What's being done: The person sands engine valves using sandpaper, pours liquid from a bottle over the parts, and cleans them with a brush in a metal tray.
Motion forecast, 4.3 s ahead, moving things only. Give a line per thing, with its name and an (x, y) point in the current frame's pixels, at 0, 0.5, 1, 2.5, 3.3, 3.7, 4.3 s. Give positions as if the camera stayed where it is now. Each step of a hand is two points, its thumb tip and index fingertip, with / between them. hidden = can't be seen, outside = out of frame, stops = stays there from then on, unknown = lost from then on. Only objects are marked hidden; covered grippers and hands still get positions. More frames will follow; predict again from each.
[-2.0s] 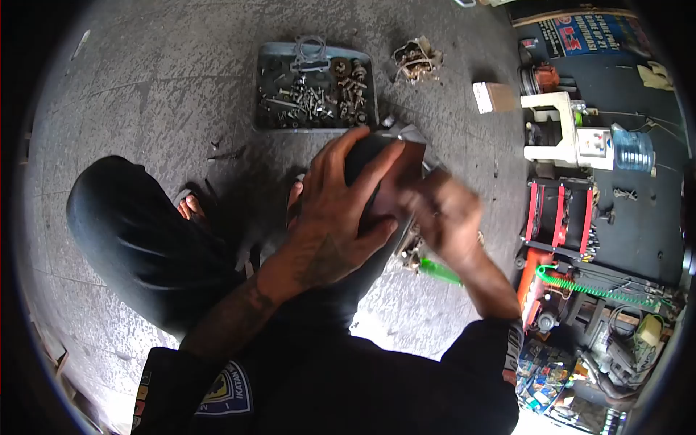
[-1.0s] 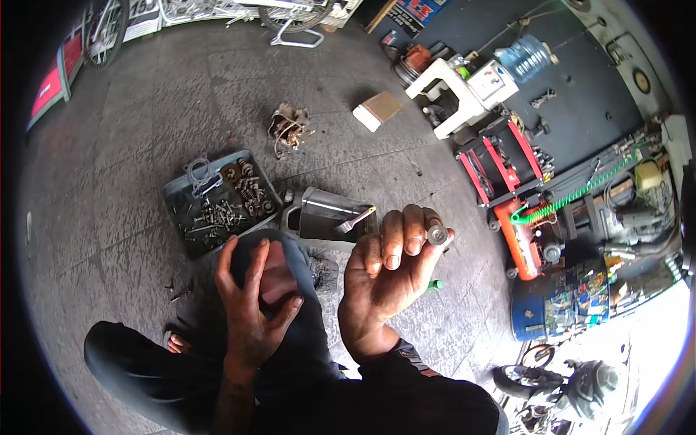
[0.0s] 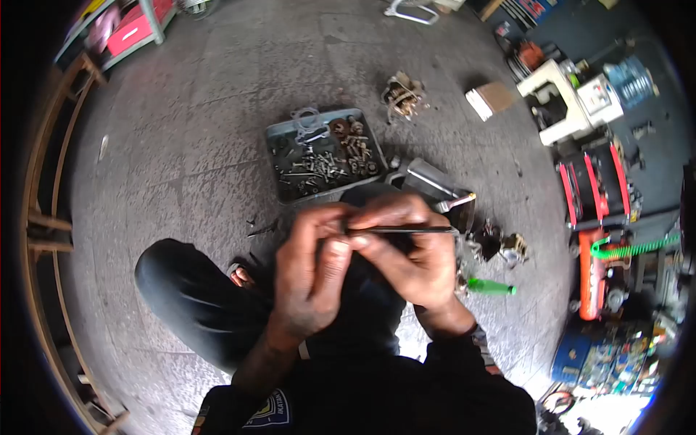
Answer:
steel engine valve: (397, 229) (367, 222) hidden (414, 179) (431, 189) stops
green plastic bottle: (489, 287) (489, 287) (496, 284) (470, 250) (462, 218) stops
left hand: (345, 243)/(346, 217) (324, 177)/(344, 181) (321, 99)/(323, 98) (414, 177)/(415, 185) (429, 190)/(432, 187) (430, 192)/(432, 189) (433, 192)/(436, 194)
right hand: (357, 238)/(360, 222) (385, 267)/(395, 249) (481, 278)/(485, 277) (464, 266)/(483, 247) (472, 237)/(478, 218) stops

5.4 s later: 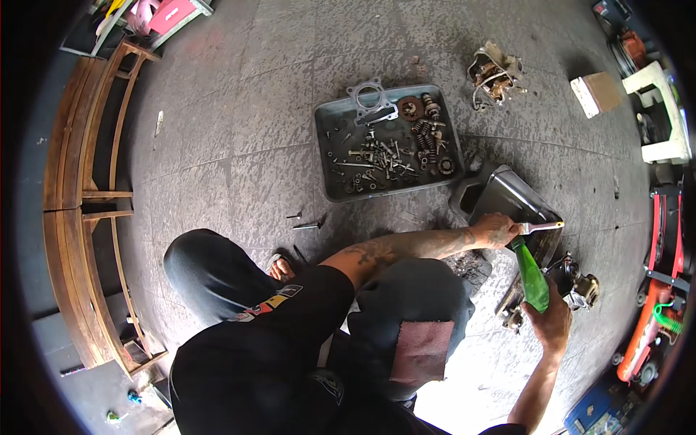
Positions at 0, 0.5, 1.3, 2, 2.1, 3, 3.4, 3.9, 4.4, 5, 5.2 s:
steel engine valve: hidden (521, 226) hidden hidden (499, 174) hidden hidden hidden hidden hidden hidden
steel engine valve: (294, 215) (294, 215) (294, 215) (294, 215) (294, 215) (294, 215) (294, 215) (294, 215) (315, 217) (417, 224) (540, 231)
green plastic bottle: (531, 276) (556, 281) (525, 275) (527, 307) (526, 303) (516, 288) (516, 288) (511, 287) (507, 310) stops
left hand: (520, 228)/(510, 237) (519, 234)/(525, 228) (520, 229)/(521, 229) (512, 195)/(510, 185) (505, 183)/(502, 173) (364, 101)/(361, 96) (344, 110)/(343, 107) (314, 131)/(313, 126) (301, 222)/(285, 223) (398, 141)/(402, 155) (480, 286)/(496, 245)
right hand: (527, 305)/(546, 278) (536, 307)/(555, 285) (507, 300)/(529, 282) (508, 299)/(524, 304) (509, 294)/(526, 300) (501, 283)/(519, 289) (501, 284)/(518, 290) (504, 282)/(523, 289) (501, 311)/(520, 313) (522, 316)/(529, 300) (534, 362)/(577, 340)

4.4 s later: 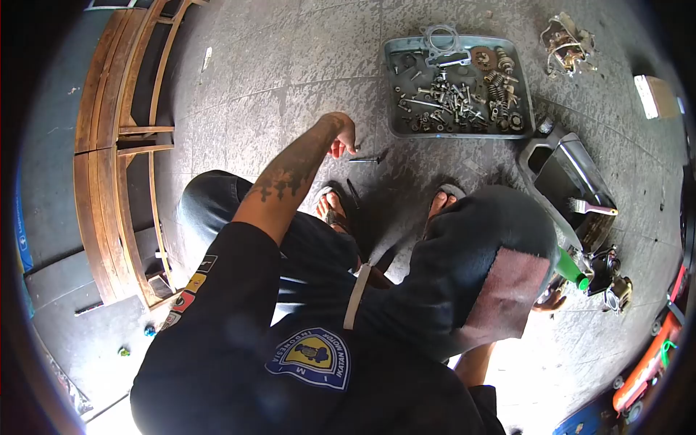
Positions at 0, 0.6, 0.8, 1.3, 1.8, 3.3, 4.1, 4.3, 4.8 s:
steel engine valve: (385, 140) (542, 124) (665, 138) hidden (589, 398) (522, 354) (560, 350) (523, 349) (529, 346)
reddish sandpaper sheet: (506, 296) (506, 296) (506, 296) (506, 296) (501, 318) (516, 302) (513, 304) (517, 297) (516, 298)
left hand: (359, 154)/(340, 154) (529, 30)/(523, 53) (645, 157)/(630, 145) (635, 227)/(648, 166) (483, 351)/(506, 324) (476, 345)/(521, 303) (469, 346)/(509, 298) (469, 343)/(506, 291) (466, 340)/(508, 293)
right hand: (549, 286)/(564, 293) (597, 277)/(605, 261) unknown

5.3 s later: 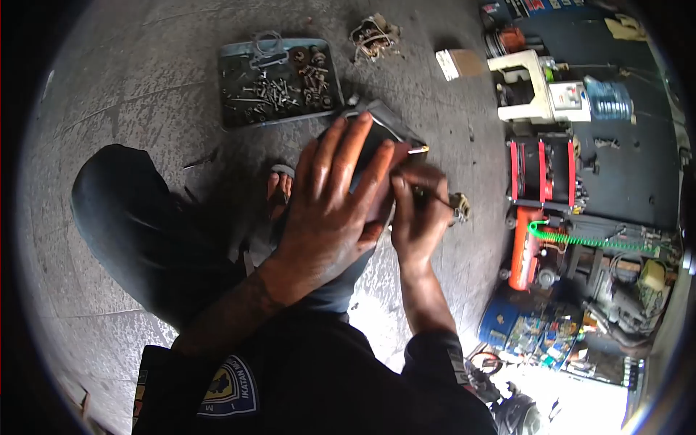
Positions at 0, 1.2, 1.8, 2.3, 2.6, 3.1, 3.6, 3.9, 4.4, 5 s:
steel engine valve: (430, 192) (416, 210) (416, 223) (432, 193) (435, 189) (419, 223) (428, 197) (436, 193) (419, 214) (417, 222)
right hand: (394, 186)/(400, 185) (389, 197)/(395, 194) (387, 202)/(392, 200) (398, 184)/(403, 182) (399, 183)/(405, 180) (385, 204)/(393, 201) (395, 191)/(402, 189) (400, 183)/(406, 180) (388, 197)/(393, 193) (385, 198)/(391, 194)

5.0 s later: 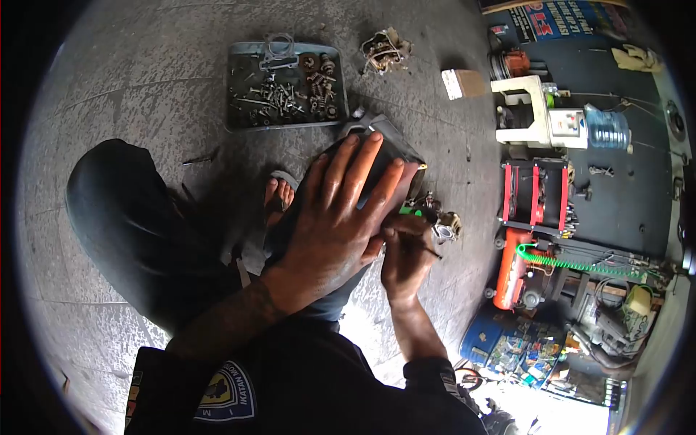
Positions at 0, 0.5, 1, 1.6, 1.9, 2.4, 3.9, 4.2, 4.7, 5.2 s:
steel engine valve: (420, 245) (428, 218) (424, 225) (420, 237) (421, 246) (433, 211) hidden (578, 227) (561, 302) (563, 303)
reddish sandpaper sheet: (396, 194) (395, 196) (397, 195) (398, 192) (397, 192) (394, 202) (397, 197) (388, 199) (376, 207) (376, 210)
left hand: (371, 241)/(402, 165) (376, 247)/(407, 173) (372, 242)/(401, 163) (372, 240)/(399, 161) (372, 242)/(402, 164) (375, 244)/(403, 168) (371, 243)/(400, 165) (372, 251)/(407, 171) (376, 252)/(418, 183) (382, 254)/(421, 184)
right hand: (390, 219)/(397, 216) (402, 207)/(407, 205) (398, 212)/(403, 208) (393, 215)/(398, 215) (391, 220)/(398, 217) (403, 210)/(407, 209) (405, 201)/(410, 200) (577, 211)/(572, 202) (562, 315)/(566, 302) (561, 311)/(564, 303)

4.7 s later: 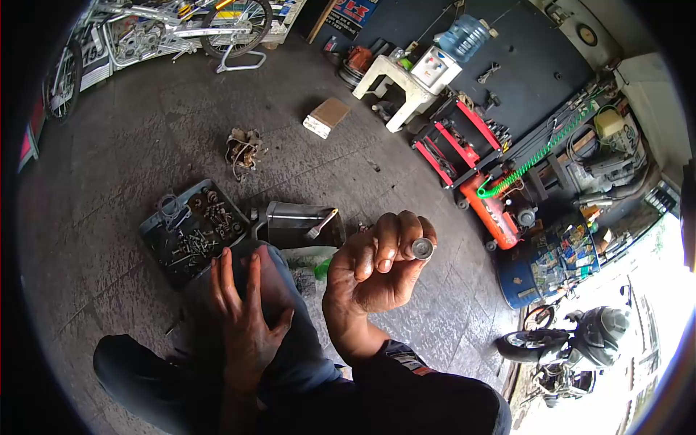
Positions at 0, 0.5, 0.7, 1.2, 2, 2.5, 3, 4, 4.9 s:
steel engine valve: (421, 249) (423, 247) (422, 249) (416, 249) (186, 312) (110, 322) (118, 312) (133, 295) (141, 299)
reddish sandpaper sheet: (273, 284) (272, 286) (272, 285) (272, 285) (243, 287) (223, 289) stops
left hand: (286, 315)/(254, 257) (288, 314)/(253, 258) (289, 313)/(254, 258) (294, 312)/(253, 257) (159, 319)/(167, 290) (103, 327)/(116, 315) (129, 296)/(141, 319) (129, 297)/(143, 299) (136, 301)/(156, 293)
right hand: (429, 260)/(431, 242) (432, 255)/(422, 248) (434, 256)/(423, 242) (431, 255)/(412, 242) (184, 317)/(178, 307) (326, 268)/(327, 253) (268, 292)/(268, 290) (246, 273)/(242, 267) (279, 262)/(280, 259)

